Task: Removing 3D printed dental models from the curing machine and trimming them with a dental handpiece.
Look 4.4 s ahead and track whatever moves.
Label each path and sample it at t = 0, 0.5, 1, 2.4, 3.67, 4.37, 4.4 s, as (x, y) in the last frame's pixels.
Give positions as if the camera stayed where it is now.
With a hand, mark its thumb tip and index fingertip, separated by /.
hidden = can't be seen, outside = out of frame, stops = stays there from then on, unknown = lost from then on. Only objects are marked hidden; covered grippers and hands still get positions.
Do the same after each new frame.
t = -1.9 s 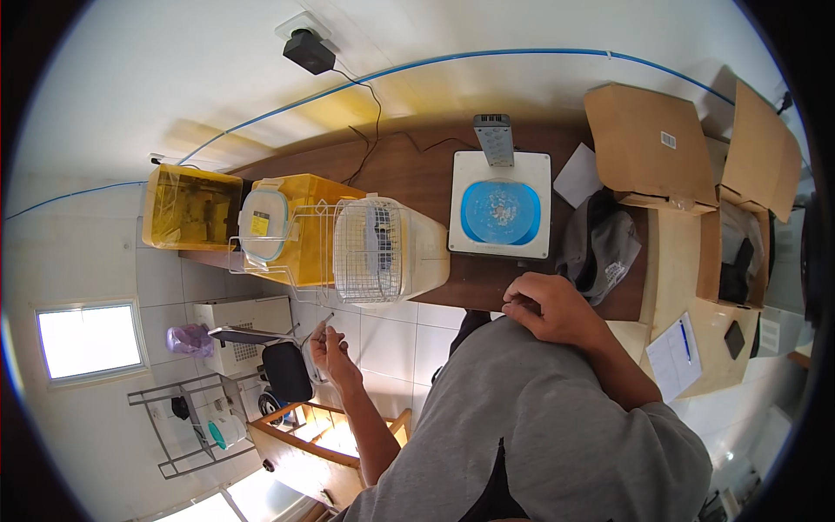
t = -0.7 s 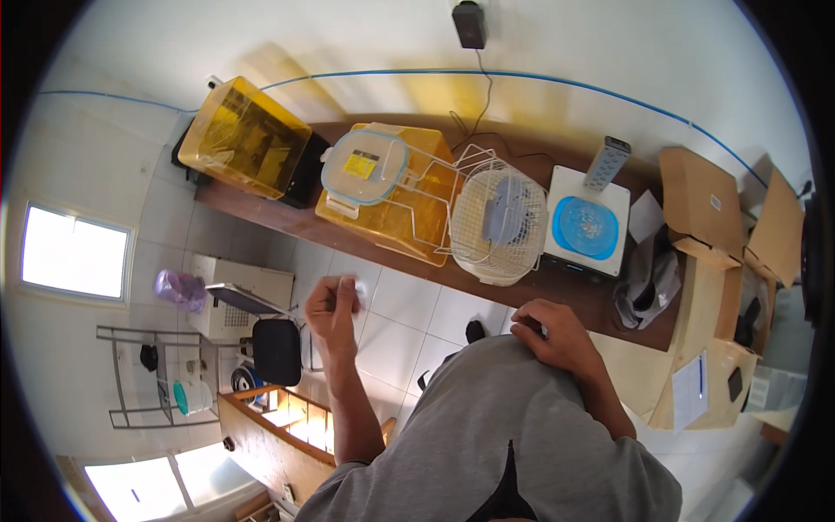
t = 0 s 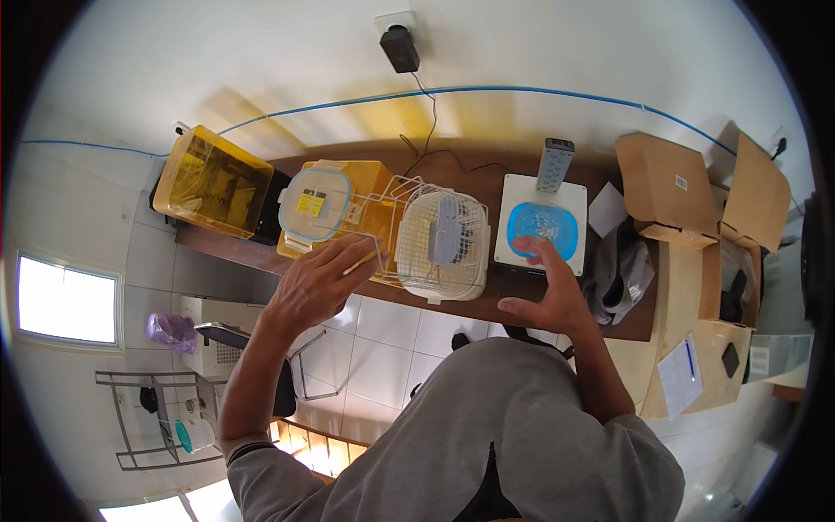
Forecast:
gray 3D printed dental models: (446, 231) (446, 231) (446, 231) (427, 227) (402, 233) stops
left hand: (348, 275)/(381, 254) (377, 273)/(411, 244) (397, 284)/(428, 267) (391, 264)/(390, 238) (373, 256)/(354, 222) (382, 258)/(357, 225) (383, 258)/(358, 226)
right hand: (502, 302)/(518, 247) (476, 304)/(489, 198) (470, 307)/(476, 202) stops

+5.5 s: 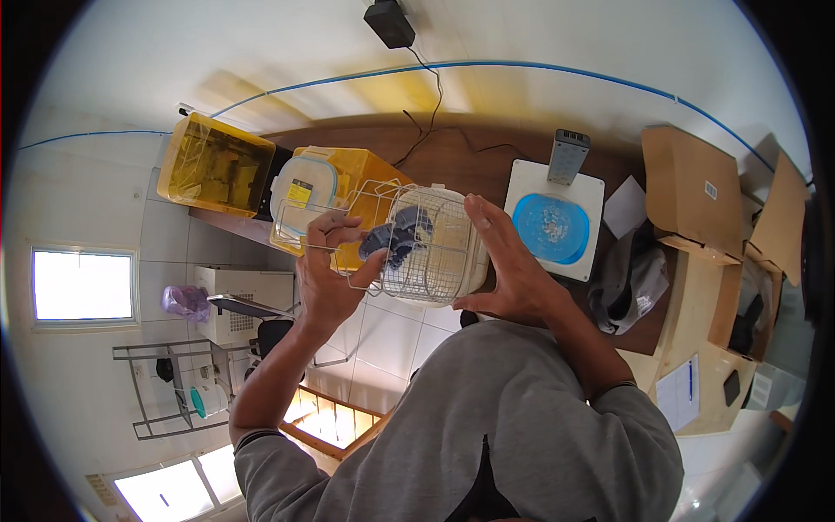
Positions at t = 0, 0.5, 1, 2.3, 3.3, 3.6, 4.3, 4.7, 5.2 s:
gray 3D printed dental models: (397, 236) (359, 241) (313, 246) (330, 218) (350, 200) (354, 201) (349, 202) (356, 202) (353, 191)
left hand: (380, 255)/(347, 220) (332, 245)/(295, 230) (279, 263)/(252, 258) (326, 250)/(260, 260) (355, 228)/(297, 224) (356, 230)/(296, 225) (358, 232)/(305, 231) (359, 228)/(299, 218) (339, 216)/(284, 203)
right hand: (461, 306)/(471, 197) (459, 308)/(470, 200) (462, 303)/(472, 198) (466, 296)/(481, 193) (465, 297)/(479, 193) (465, 294)/(478, 192) (460, 295)/(473, 193) (468, 293)/(481, 192) (550, 254)/(560, 224)

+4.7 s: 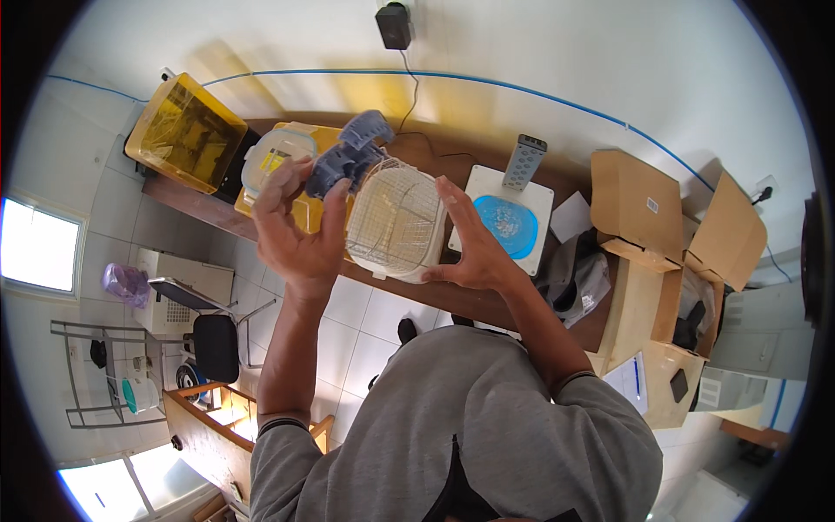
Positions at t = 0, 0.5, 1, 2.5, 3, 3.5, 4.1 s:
gray 3D printed dental models: (348, 154) (345, 147) (364, 154) (503, 223) stops
left hand: (342, 183)/(291, 162) (325, 169)/(277, 148) (342, 178)/(290, 153) (493, 227)/(480, 223) (491, 234)/(476, 225) (435, 315)/(434, 312) (274, 293)/(283, 288)
right hand: (423, 274)/(445, 181) (496, 254)/(507, 227) (514, 256)/(507, 231) (522, 233)/(522, 220) (521, 238)/(522, 223) (543, 261)/(540, 248) (504, 217)/(498, 202)

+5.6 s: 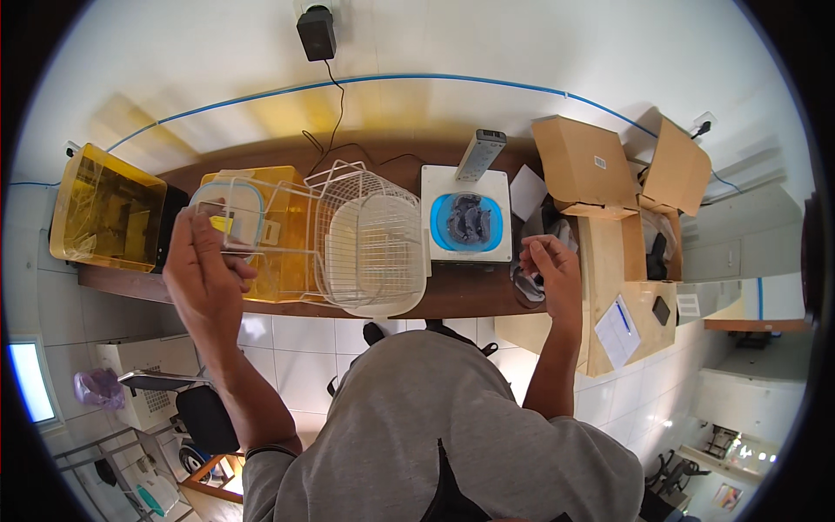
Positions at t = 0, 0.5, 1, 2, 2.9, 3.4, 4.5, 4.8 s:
wire basket with handle: (369, 243) (380, 247) (385, 257) (342, 248) (342, 248) (342, 248) hidden hidden
blue-rimmed lid with yellow label: (230, 214) (230, 214) (230, 214) (230, 214) (245, 212) (231, 201) (366, 191) (367, 190)
left hand: (198, 215)/(222, 211) (266, 237)/(272, 223) (342, 256)/(335, 256) (292, 342)/(283, 334) (186, 216)/(190, 227) (156, 174)/(167, 178) (320, 196)/(304, 184) (330, 208)/(312, 205)
right hand: (534, 243)/(524, 244) (530, 222)/(520, 225) (523, 222)/(513, 224) (429, 293)/(448, 253) (413, 224)/(406, 210) (452, 217)/(457, 190) (424, 206)/(433, 187) (421, 207)/(433, 186)

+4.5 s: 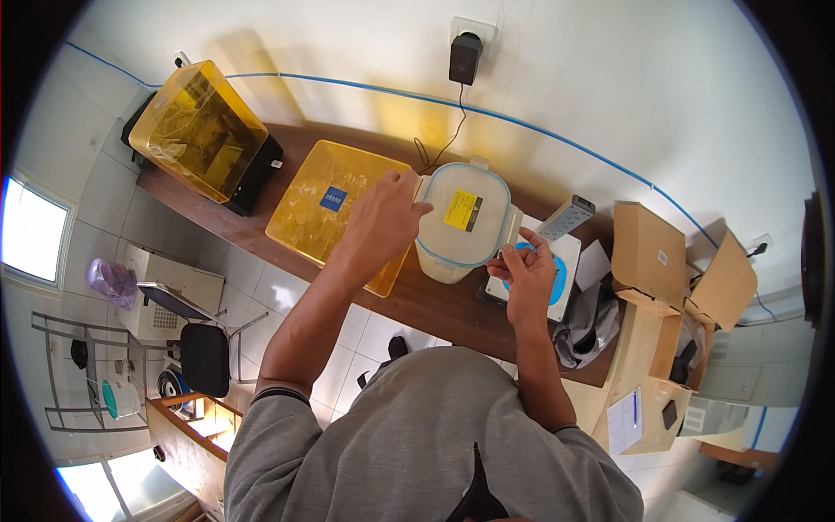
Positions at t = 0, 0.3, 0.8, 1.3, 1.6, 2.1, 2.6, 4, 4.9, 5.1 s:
yellow Anycubic cover with blue sticker: (335, 213) (335, 213) (335, 213) (335, 213) (335, 213) (335, 213) (335, 213) (698, 148) (612, 209) (590, 223)
left hand: (424, 201)/(411, 185) (427, 215)/(411, 207) (428, 216)/(414, 207) (426, 216)/(413, 205) (427, 219)/(416, 205) (430, 236)/(417, 223) (430, 265)/(423, 238) unknown
right hand: (507, 244)/(518, 231) (504, 245)/(518, 231) (503, 245)/(517, 230) (500, 247)/(515, 233) (500, 248)/(509, 234) (504, 240)/(512, 222) (518, 215)/(528, 195) unknown

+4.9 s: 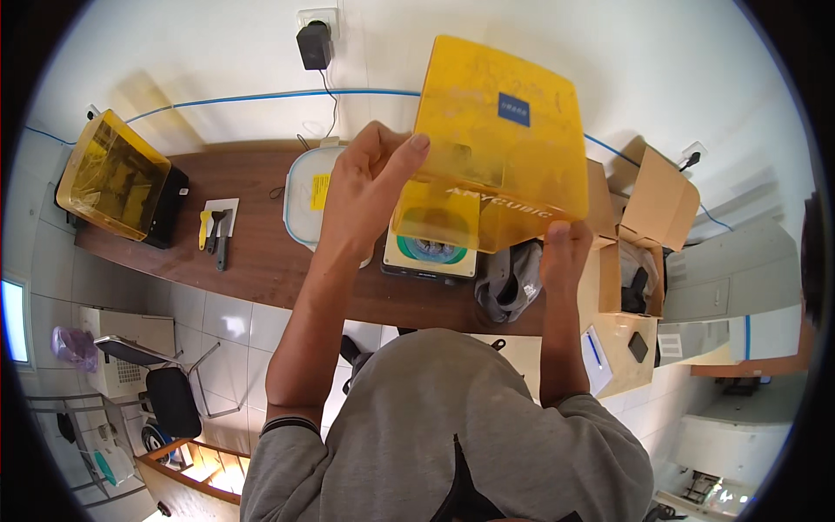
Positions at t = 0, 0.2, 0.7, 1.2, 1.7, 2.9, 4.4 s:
yellow Anycubic cover with blue sticker: (492, 147) (477, 170) (465, 185) (456, 186) (460, 186) (453, 210) (453, 210)
left hand: (419, 135)/(413, 156) (410, 170)/(406, 181) (399, 193)/(396, 201) (376, 274)/(373, 261) (392, 274)/(379, 252) (396, 265)/(379, 233) (407, 265)/(388, 238)
right hand: (562, 220)/(550, 203) (532, 238)/(524, 222) (515, 250)/(512, 224) (473, 271)/(486, 247) (464, 274)/(472, 265) (464, 262)/(475, 247) (474, 262)/(484, 248)

